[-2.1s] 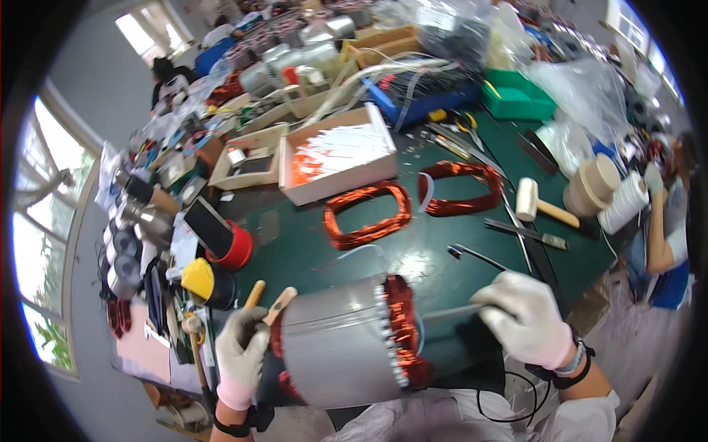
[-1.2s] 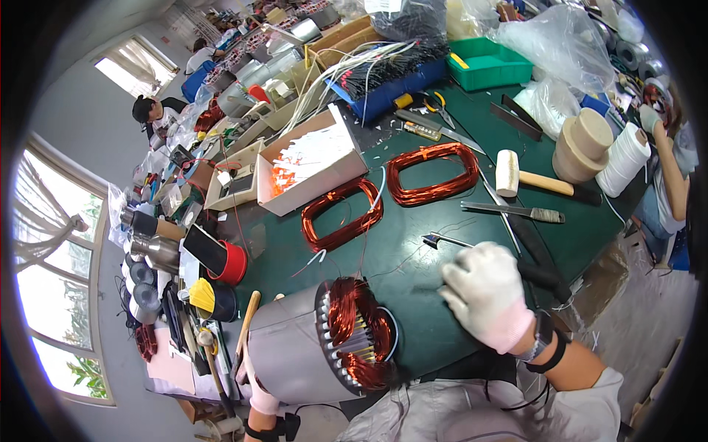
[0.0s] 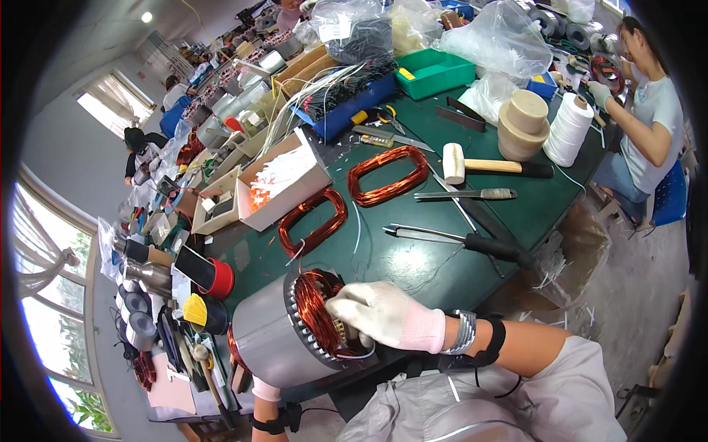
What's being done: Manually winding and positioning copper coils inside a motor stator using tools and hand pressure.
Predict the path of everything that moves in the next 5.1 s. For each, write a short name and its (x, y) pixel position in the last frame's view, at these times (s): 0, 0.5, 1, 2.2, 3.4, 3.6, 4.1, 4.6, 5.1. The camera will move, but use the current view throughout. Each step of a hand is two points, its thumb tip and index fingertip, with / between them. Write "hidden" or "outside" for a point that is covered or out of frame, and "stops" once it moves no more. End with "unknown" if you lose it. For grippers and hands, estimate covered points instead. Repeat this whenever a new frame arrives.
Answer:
grey motor stator with copper windings: (290, 328) (298, 328) (290, 314) (334, 261) (334, 261) (334, 261) (334, 261) (334, 261) (321, 281)
dark brown stator cradle: (356, 366) (356, 366) (356, 366) (356, 366) (356, 366) (356, 366) (356, 366) (356, 366) (373, 316)
white-headed mallet: (485, 166) (485, 166) (485, 166) (482, 284) outside (260, 377) (181, 402) (353, 362) (450, 282)
wide wooden stick with dark stain: (240, 376) (240, 376) (240, 376) (252, 342) (270, 359) (271, 375) (278, 376) (239, 355) (377, 288)
right hand: (334, 305)/(342, 315) (350, 301)/(367, 298) (338, 281)/(348, 277) (457, 243)/(452, 251) (410, 402)/(411, 390) (365, 393)/(378, 374) (370, 393)/(366, 380) (399, 377)/(396, 358) (455, 345)/(450, 323)

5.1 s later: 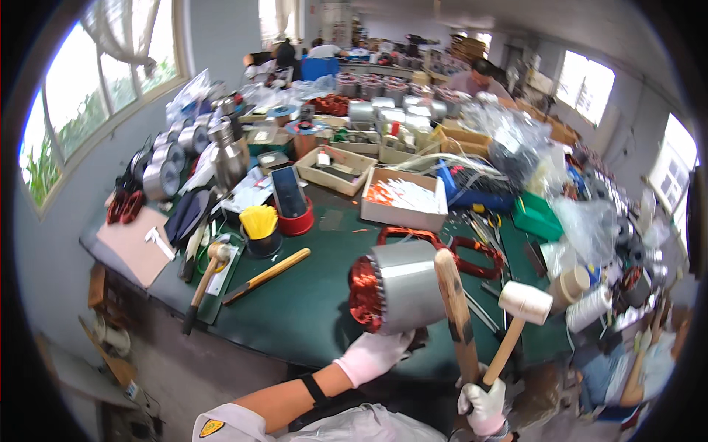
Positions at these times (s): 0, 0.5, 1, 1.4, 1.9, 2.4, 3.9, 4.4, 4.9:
grey motor stator with copper windings: (400, 287) (367, 271) (372, 271) stops
dark brown stator cradle: (407, 337) (358, 322) (351, 316) (354, 321) stops
white-headed mallet: (514, 329) (524, 348) (512, 341) (494, 334) (450, 330) (467, 298) (505, 268) (599, 303) (612, 338)
wide wooden stick with dark stain: (458, 315) (470, 342) (445, 339) (428, 337) (436, 346) (427, 338) (421, 350) (421, 350) (428, 330)
left hand: (404, 354)/(405, 329) (389, 361)/(395, 339) (401, 334)/(399, 323) (474, 370)/(486, 351) (465, 379)/(461, 372) (459, 361)/(452, 360) (454, 383)/(447, 380) (450, 381)/(441, 380) (454, 360)/(448, 358)
right hand: (466, 384)/(464, 371) (492, 390)/(490, 378) (485, 386)/(483, 371) (480, 386)/(480, 369) (492, 364)/(497, 348) (497, 334)/(506, 325) (516, 335)/(520, 329) (507, 352)/(509, 344) (525, 346)/(529, 343)

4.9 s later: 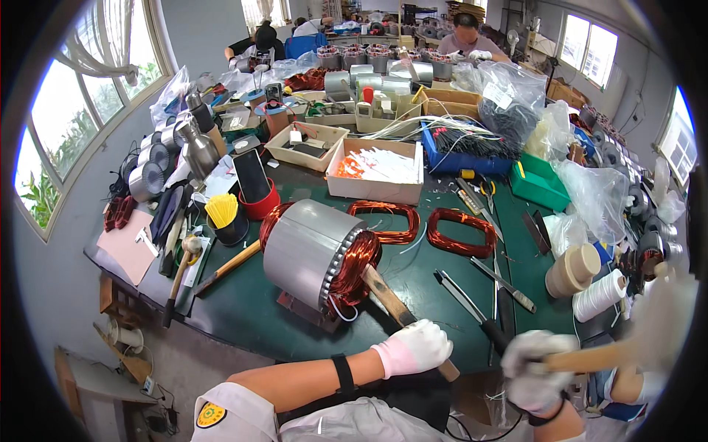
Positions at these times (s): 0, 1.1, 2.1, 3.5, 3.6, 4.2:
grey motor stator with copper windings: (319, 254) (319, 254) (324, 282) (303, 291) (303, 291) (310, 289)
dark brown stator cradle: (311, 311) (311, 311) (325, 341) (345, 335) stops
white-headed mallet: (619, 351) (531, 275) stops
wide wooden stick with dark stain: (405, 318) (218, 276) stops
left hand: (432, 354)/(426, 351) (278, 324)/(276, 304) (317, 359)/(307, 337) (264, 300)/(265, 277) (263, 300)/(264, 277) (258, 307)/(256, 286)
right hand: (506, 354)/(512, 349) (420, 340)/(425, 331) (444, 333)/(445, 318) (363, 297)/(370, 300) (363, 297)/(370, 300) (363, 305)/(367, 311)

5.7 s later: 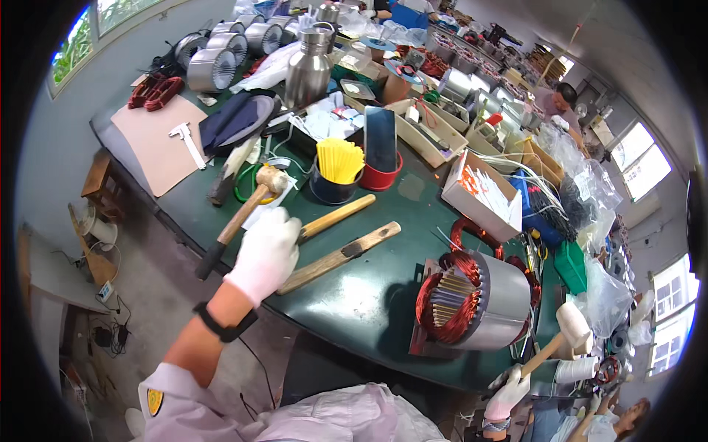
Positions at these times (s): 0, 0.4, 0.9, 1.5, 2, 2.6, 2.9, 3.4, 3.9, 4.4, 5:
dark brown stator cradle: (431, 341) (431, 341) (431, 341) (430, 340) (443, 343) (443, 343) (443, 343) (443, 343) (440, 340) (445, 342) (450, 345)
white-headed mallet: (554, 346) (568, 429) (404, 345) (522, 368) (511, 387) (505, 382) (481, 341) (556, 333) stops
narrow yellow bamboo stick: (321, 223) (372, 300) (372, 300) (448, 344) (478, 354) (445, 314) (452, 337) (503, 349) (520, 331) stops
left hand: (295, 247)/(294, 239) (335, 316)/(323, 300) (336, 313)/(317, 298) (440, 377)/(448, 358) (438, 384)/(458, 375) (472, 375)/(469, 373) (469, 379)/(466, 377) (457, 402)/(470, 396) (432, 369)/(443, 345) (431, 375)/(443, 355) (441, 369)/(460, 359)
right hand: (516, 365)/(511, 369) (476, 399)/(481, 386) (428, 384)/(435, 379) (464, 397)/(460, 387) (486, 404)/(491, 399) (507, 388)/(514, 380) (497, 377)/(503, 371) (537, 366)/(549, 356) (510, 360)/(513, 350) (512, 359)/(517, 347) (512, 360)/(518, 349)

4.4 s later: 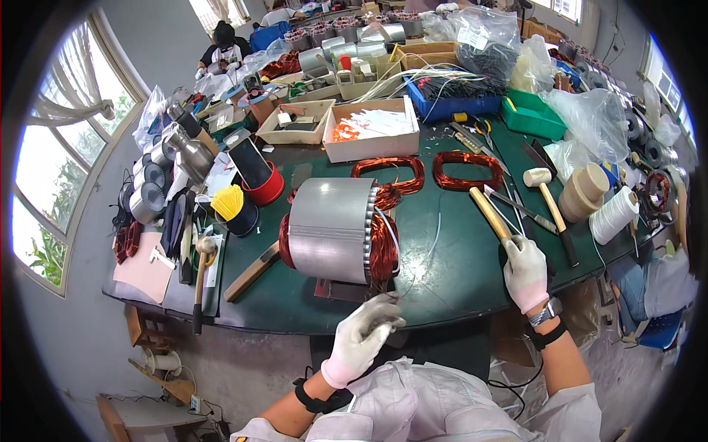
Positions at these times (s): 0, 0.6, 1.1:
left hand: (388, 326)/(391, 300) (389, 316)/(397, 298) (387, 312)/(396, 284)

